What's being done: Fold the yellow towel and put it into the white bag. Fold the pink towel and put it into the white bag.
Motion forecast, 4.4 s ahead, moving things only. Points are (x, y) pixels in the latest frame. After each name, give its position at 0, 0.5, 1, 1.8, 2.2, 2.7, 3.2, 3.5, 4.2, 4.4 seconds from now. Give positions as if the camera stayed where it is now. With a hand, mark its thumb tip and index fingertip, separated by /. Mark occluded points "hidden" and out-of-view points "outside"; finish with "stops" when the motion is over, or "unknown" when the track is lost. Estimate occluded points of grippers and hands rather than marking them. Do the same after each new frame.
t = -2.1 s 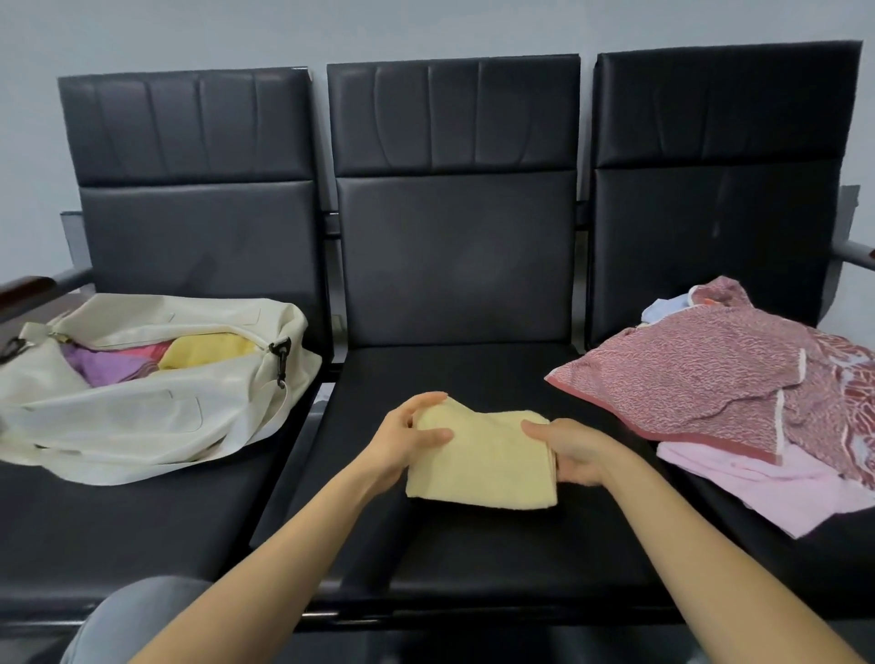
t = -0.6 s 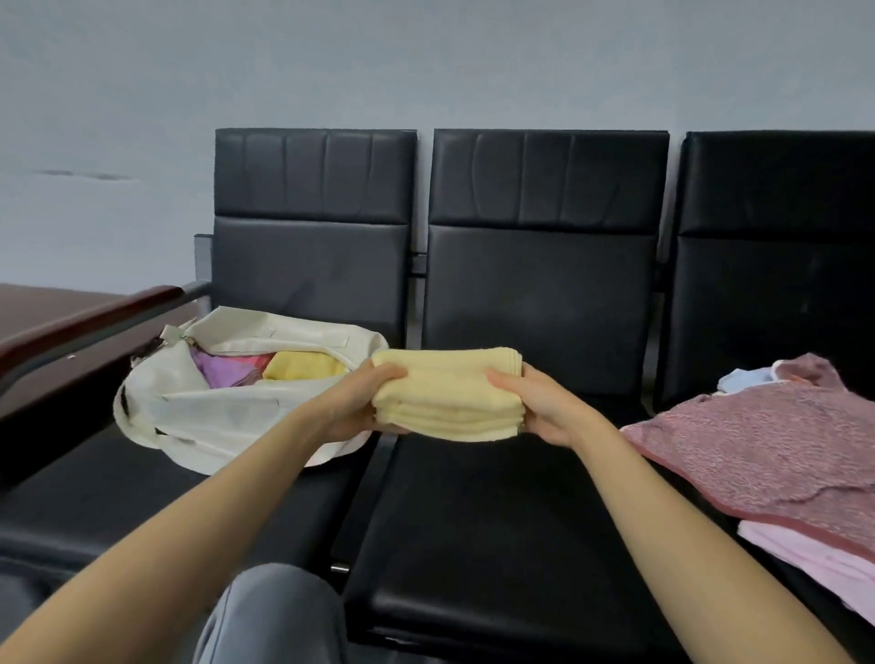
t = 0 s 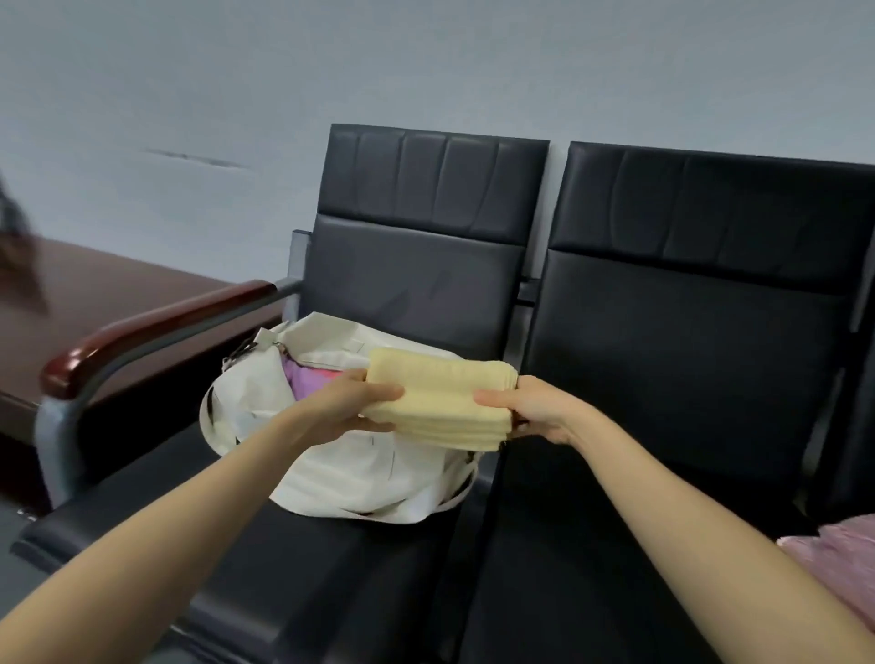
pale yellow towel: (440, 398) (348, 367) (360, 365) (344, 346) (345, 348) (350, 348) (347, 349) (341, 351) (330, 351) (330, 351)
left hand: (404, 388)/(404, 386) (308, 360)/(312, 363) (333, 363)/(332, 371) (317, 355)/(321, 349) (329, 358)/(323, 351) (346, 349)/(327, 329) (329, 353)/(338, 333) (303, 371)/(301, 367) (329, 372)/(333, 370) (376, 376)/(390, 376)
right hand: (473, 398)/(472, 393) (384, 363)/(383, 364) (388, 356)/(387, 337) (360, 357)/(377, 356) (378, 348)/(371, 356) (361, 381)/(366, 356) (377, 363)/(375, 337) (356, 379)/(355, 344) (371, 379)/(369, 374) (427, 367)/(424, 353)

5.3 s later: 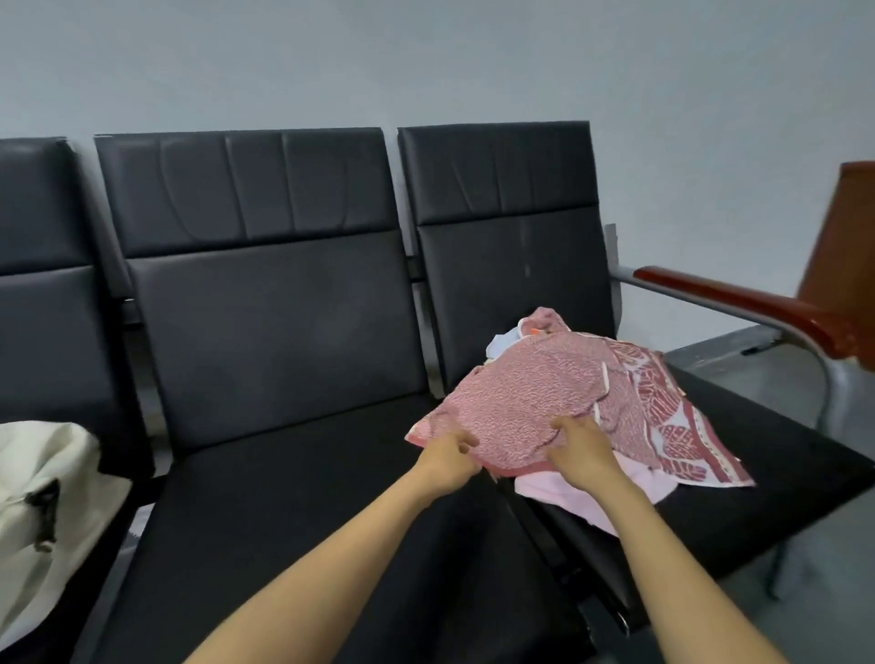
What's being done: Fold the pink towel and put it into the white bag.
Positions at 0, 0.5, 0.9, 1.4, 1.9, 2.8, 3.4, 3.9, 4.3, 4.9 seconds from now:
pink patterned towel: (567, 400) (563, 405) (578, 400) (567, 403) (529, 412) (217, 536) (219, 516) (214, 560) (229, 537) (235, 546)
left hand: (473, 466)/(476, 443) (480, 451)/(464, 442) (463, 389)/(468, 401) (489, 403)/(495, 393) (452, 367)/(478, 383) (229, 597)/(219, 540) (141, 517)/(157, 502) (240, 645)/(227, 597) (225, 569)/(217, 555) (250, 552)/(267, 511)
right hand: (548, 449)/(550, 421) (572, 435)/(566, 428) (540, 437)/(546, 396) (534, 424)/(525, 375) (564, 401)/(554, 385) (315, 498)/(287, 497) (313, 442)/(300, 440) (290, 557)/(301, 506) (318, 563)/(316, 515) (290, 597)/(302, 508)

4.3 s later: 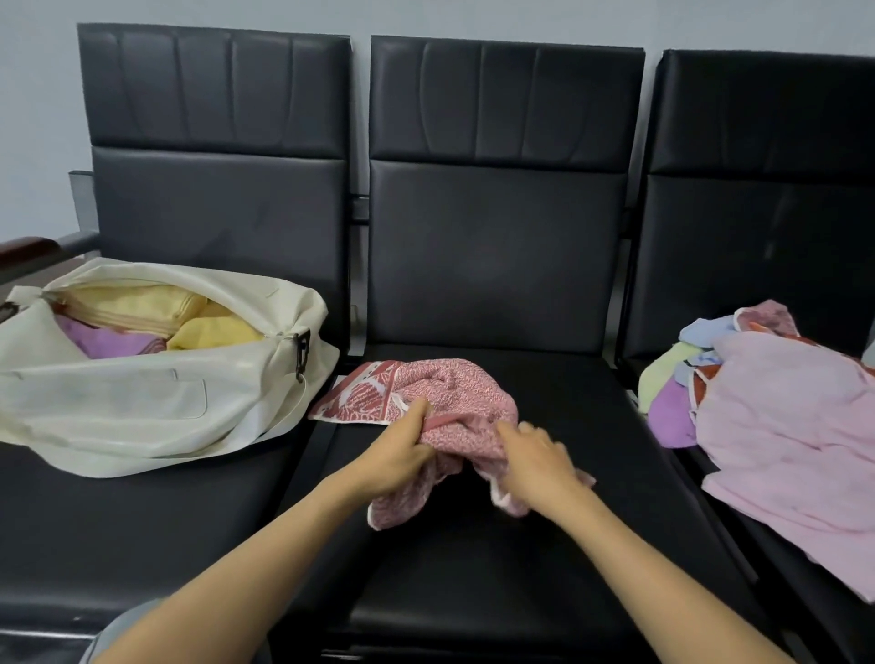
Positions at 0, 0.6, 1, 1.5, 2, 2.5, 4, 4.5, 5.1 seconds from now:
pink patterned towel: (440, 422) (453, 431) (449, 436) (434, 445) (445, 443) (464, 393) (481, 456) (490, 487) (483, 508)
left hand: (429, 447)/(430, 433) (462, 441)/(486, 412) (460, 499)/(456, 464) (432, 500)/(438, 458) (421, 489)/(420, 463) (424, 394)/(419, 362) (402, 511)/(409, 483) (459, 442)/(433, 457) (413, 474)/(398, 475)
right hand: (497, 474)/(499, 432) (483, 492)/(490, 421) (567, 406)/(553, 389) (487, 501)/(478, 468) (491, 475)/(498, 453) (561, 356)/(555, 362) (575, 516)/(557, 473) (537, 485)/(544, 473) (546, 499)/(540, 472)

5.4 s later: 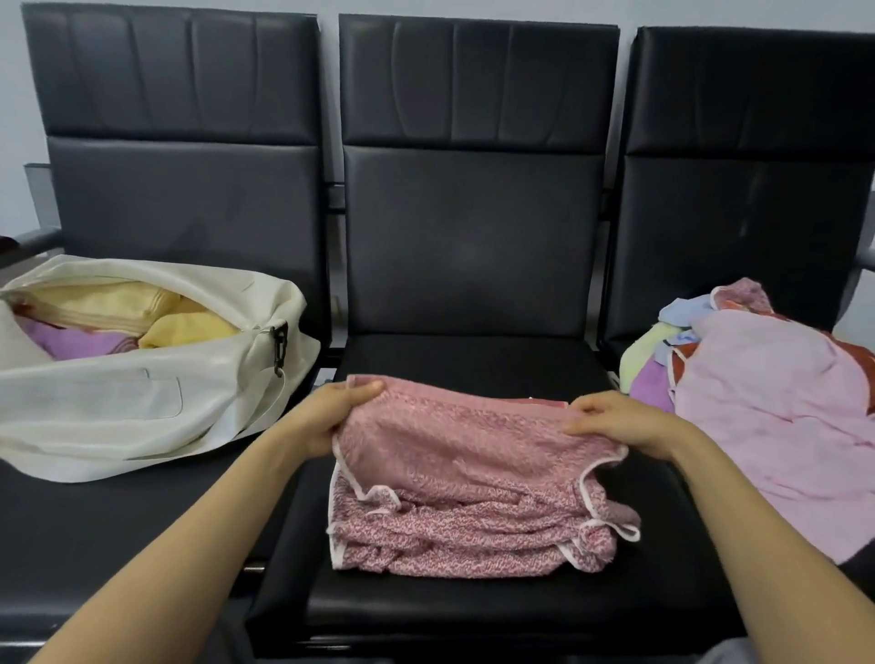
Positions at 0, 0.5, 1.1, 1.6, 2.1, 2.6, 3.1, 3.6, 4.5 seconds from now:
pink patterned towel: (472, 479) (467, 490) (469, 489) (475, 500) (486, 408) (483, 363) (474, 322) (459, 457) (468, 449)
left hand: (385, 390)/(391, 396) (363, 401)/(349, 414) (376, 416)/(356, 411) (366, 435)/(357, 424) (323, 280)/(328, 288) (302, 198)/(291, 229) (290, 187)/(304, 217) (325, 436)/(322, 462) (449, 403)/(451, 388)
right hand: (554, 428)/(557, 431) (560, 407)/(561, 414) (545, 413)/(554, 399) (571, 421)/(576, 420) (658, 293)/(658, 296) (748, 176)/(719, 197) (682, 225)/(669, 238) (613, 465)/(615, 470) (542, 377)/(545, 374)

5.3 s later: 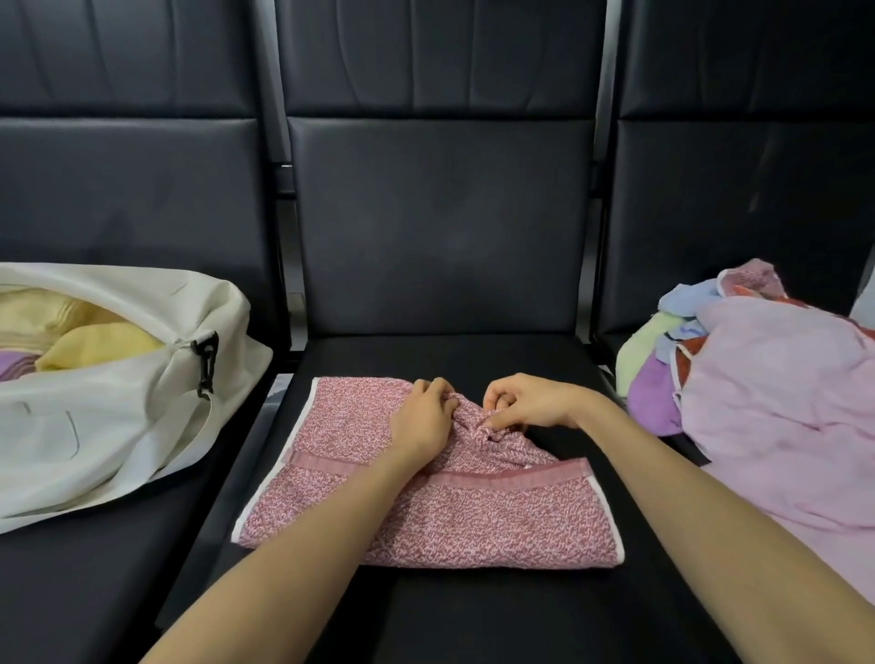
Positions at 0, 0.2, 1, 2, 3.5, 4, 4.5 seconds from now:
pink patterned towel: (437, 479) (441, 471) (427, 471) (452, 519) (435, 464) (463, 510) (506, 518)
left hand: (454, 389)/(448, 388) (434, 384)/(426, 384) (496, 461)/(491, 423) (340, 523)/(325, 510) (333, 453)/(314, 462) (444, 424)/(450, 401) (540, 478)/(544, 480)
right hand: (486, 430)/(484, 419) (556, 342)/(554, 341) (577, 418)/(577, 400) (569, 506)/(581, 491) (455, 491)/(455, 434) (453, 485)/(437, 475) (521, 446)/(518, 453)

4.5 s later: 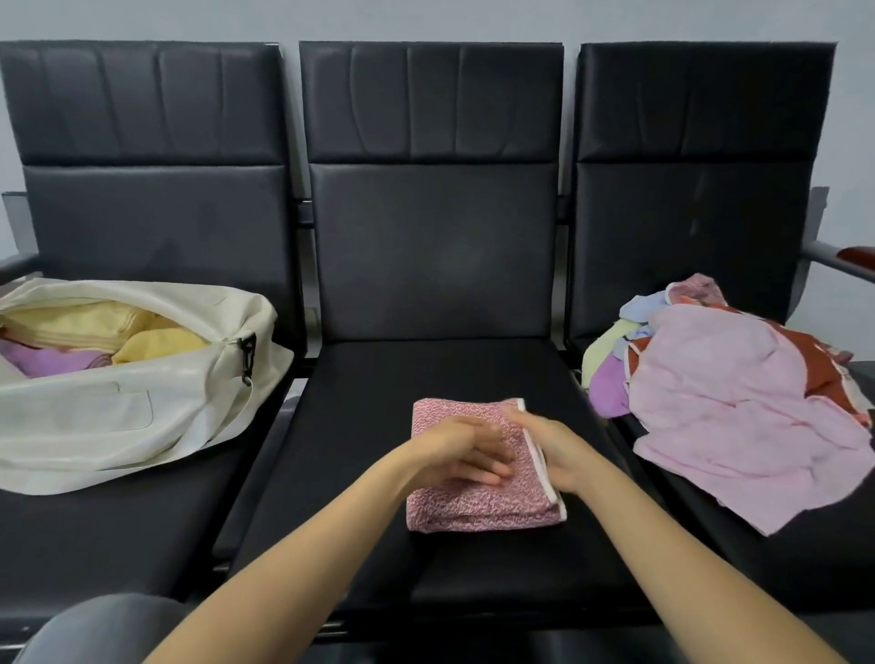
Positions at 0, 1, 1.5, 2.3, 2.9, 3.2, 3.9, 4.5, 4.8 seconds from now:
pink patterned towel: (481, 468) (484, 470) (483, 468) (408, 418) (409, 388) (398, 392) (376, 363) (166, 302) (97, 296)
left hand: (504, 432)/(509, 437) (465, 446)/(451, 413) (469, 456)/(424, 454) (386, 377)/(374, 338) (382, 413)/(376, 343) (379, 436)/(359, 337) (331, 370)/(333, 338) (129, 315)/(121, 269) (62, 317)/(19, 269)
right hand: (492, 414)/(493, 424) (489, 445)/(501, 413) (493, 445)/(547, 428) (439, 410)/(424, 370) (443, 379)/(436, 342) (429, 418)/(419, 346) (418, 371)/(422, 339) (226, 291)/(215, 264) (149, 307)/(162, 259)

